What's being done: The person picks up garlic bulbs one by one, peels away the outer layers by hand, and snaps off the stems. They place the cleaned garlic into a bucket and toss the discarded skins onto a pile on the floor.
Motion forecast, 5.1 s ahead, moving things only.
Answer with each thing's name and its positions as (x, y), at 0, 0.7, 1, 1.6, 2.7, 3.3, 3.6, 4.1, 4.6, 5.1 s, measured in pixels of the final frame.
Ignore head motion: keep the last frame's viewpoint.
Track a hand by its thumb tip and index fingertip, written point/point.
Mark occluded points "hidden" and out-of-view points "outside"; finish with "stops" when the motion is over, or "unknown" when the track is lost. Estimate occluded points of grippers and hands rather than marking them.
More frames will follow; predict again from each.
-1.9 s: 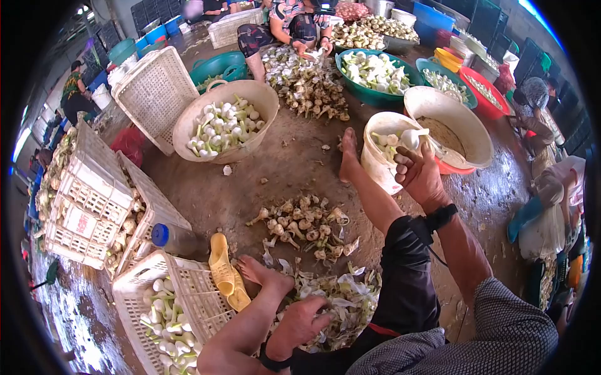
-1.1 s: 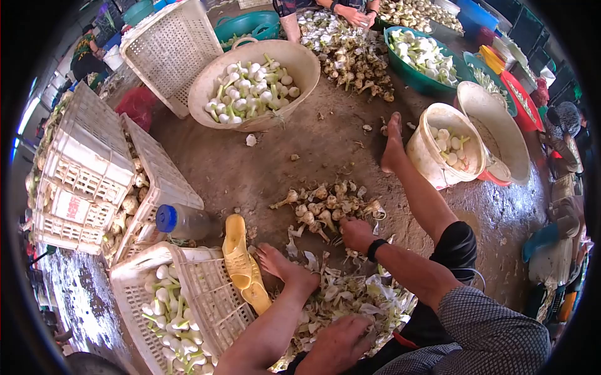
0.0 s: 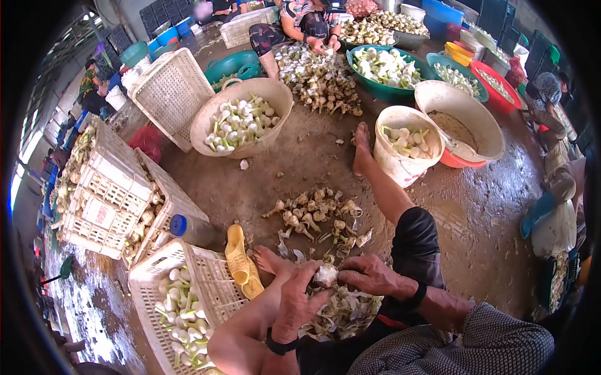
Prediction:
garlic bulb with green stem: (325, 276) (329, 279) (304, 276) (314, 281) (322, 282) (320, 285) (316, 279) (331, 281) (337, 288) (324, 276)
left hand: (329, 291)/(319, 263) (333, 294)/(324, 267) (307, 295)/(301, 259) (306, 294)/(314, 267) (310, 291)/(323, 271) (304, 296)/(324, 270) (298, 287)/(318, 263) (327, 287)/(333, 275) (337, 298)/(335, 273) (328, 290)/(322, 266)
right hand: (341, 274)/(339, 275) (346, 279)/(343, 277) (347, 313)/(353, 308) (343, 291)/(338, 290) (340, 294)/(340, 295) (343, 291)/(343, 302) (349, 286)/(347, 301) (342, 269)/(345, 261) (349, 259)/(355, 258) (342, 285)/(342, 297)

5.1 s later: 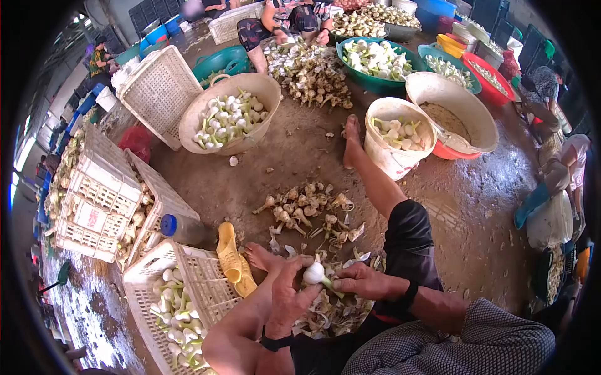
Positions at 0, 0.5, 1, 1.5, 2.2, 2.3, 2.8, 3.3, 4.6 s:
garlic bulb with green stem: (315, 274) (314, 275) (320, 277) (319, 279) (314, 273) (315, 274) (314, 274) (310, 274) (406, 109)
left hand: (319, 288)/(311, 263) (318, 288)/(310, 263) (325, 291)/(317, 265) (320, 294)/(317, 265) (316, 285)/(308, 264) (317, 286)/(308, 264) (315, 286)/(307, 264) (305, 280)/(307, 260) (321, 283)/(310, 259)
right hand: (333, 283)/(333, 294) (332, 284)/(337, 295) (345, 261)/(338, 276) (347, 260)/(345, 267) (337, 287)/(340, 294) (336, 286)/(341, 293) (337, 282)/(340, 293) (355, 252)/(348, 261) (405, 141)/(389, 154)

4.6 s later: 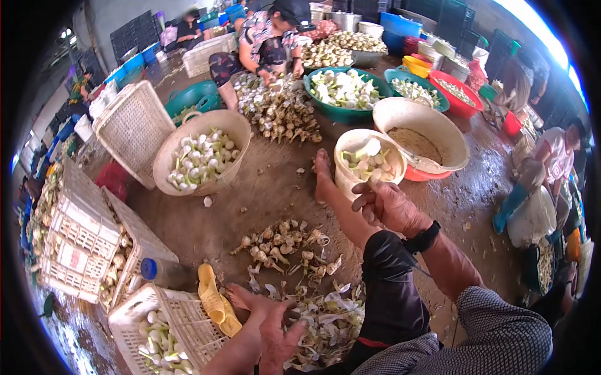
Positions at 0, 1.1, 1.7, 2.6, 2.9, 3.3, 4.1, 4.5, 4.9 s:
garlic bulb with green stem: hidden (282, 266) (287, 309) (297, 315) (282, 318) (285, 320) (293, 318) (296, 324) (283, 326)
left hand: (302, 322)/(289, 301) (278, 311)/(270, 297) (293, 320)/(280, 300) (304, 327)/(291, 306) (266, 325)/(278, 306) (271, 324)/(282, 306) (296, 325)/(292, 304) (309, 335)/(302, 307) (294, 341)/(292, 311)
right hand: (373, 179)/(358, 193) (285, 269)/(285, 261) (310, 308)/(304, 305) (317, 312)/(316, 307) (312, 318)/(314, 317) (312, 320)/(312, 323) (310, 313)/(311, 318) (311, 325)/(316, 325) (332, 300)/(326, 307)

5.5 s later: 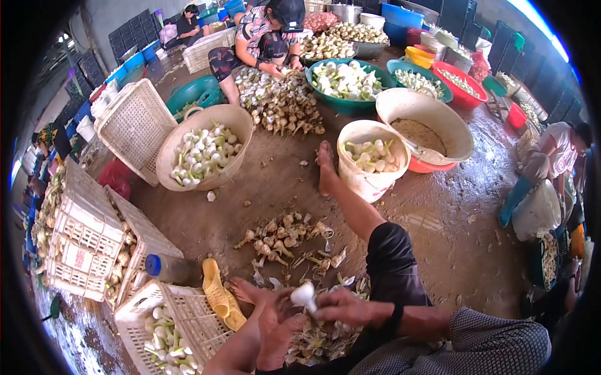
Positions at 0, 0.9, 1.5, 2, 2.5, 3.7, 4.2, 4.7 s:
garlic bulb with green stem: hidden hidden (295, 303) (293, 306) (302, 307) (293, 308) (296, 312) (282, 314)
left hand: (302, 315)/(290, 290) (270, 308)/(268, 295) (284, 313)/(286, 293) (293, 317)/(288, 298) (302, 318)/(297, 300) (277, 312)/(286, 296) (293, 317)/(292, 298) (280, 322)/(281, 301)
right hand: (316, 315)/(311, 316) (303, 285)/(304, 283) (316, 295)/(310, 298) (310, 303)/(310, 305) (314, 306)/(312, 304) (313, 317)/(311, 311) (318, 312)/(322, 317) (322, 290)/(319, 295)

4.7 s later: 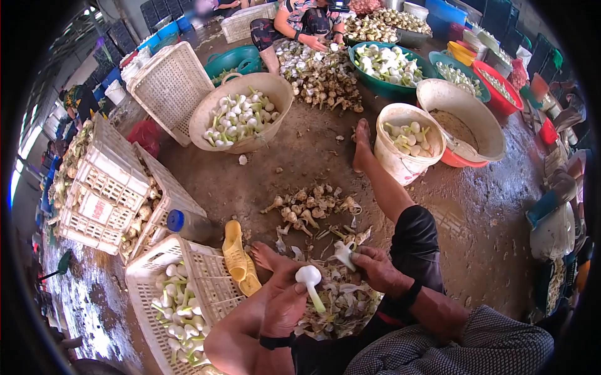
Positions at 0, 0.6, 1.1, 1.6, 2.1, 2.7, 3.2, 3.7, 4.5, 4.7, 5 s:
garlic bulb with green stem: (309, 277) (324, 269) hidden hidden hidden hidden hidden hidden hidden hidden hidden
garlic bulb with green stem: hidden hidden hidden hidden (319, 262) (322, 273) (321, 274) (320, 276) (306, 274) (313, 277) (315, 281)
left hand: (306, 285)/(310, 263) (327, 284)/(322, 262) (318, 276)/(314, 261) (316, 277)/(312, 263) (321, 277)/(308, 256) (332, 284)/(317, 265) (334, 285)/(314, 266) (333, 285)/(315, 267) (296, 281)/(305, 261) (301, 284)/(311, 264) (301, 287)/(317, 265)
right hand: (348, 261)/(344, 266) (341, 286)/(339, 296) (378, 185)/(373, 192) (344, 240)/(343, 237) (326, 250)/(325, 256) (336, 277)/(336, 279) (336, 274)/(334, 275) (336, 276)/(332, 279) (339, 279)/(335, 281) (334, 291)/(330, 285) (338, 288)/(336, 291)

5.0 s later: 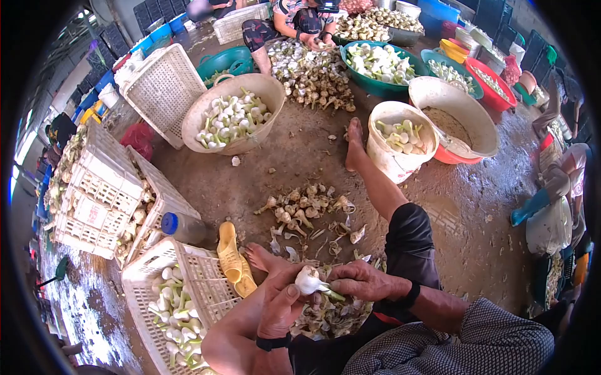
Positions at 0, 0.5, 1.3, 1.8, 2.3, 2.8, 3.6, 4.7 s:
garlic bulb with green stem: (309, 280) (304, 279) (309, 271) (317, 279) (297, 269) (300, 270) (306, 279) hidden
left hand: (294, 287)/(310, 264) (296, 290)/(310, 260) (313, 278)/(306, 259) (319, 293)/(317, 263) (306, 285)/(302, 254) (303, 280)/(302, 256) (311, 299)/(308, 258) (309, 280)/(308, 263)
right hand: (332, 287)/(330, 291) (335, 284)/(333, 291) (323, 289)/(322, 288) (343, 283)/(337, 291) (333, 287)/(328, 285) (311, 291)/(308, 283) (344, 289)/(345, 281) (358, 187)/(355, 195)

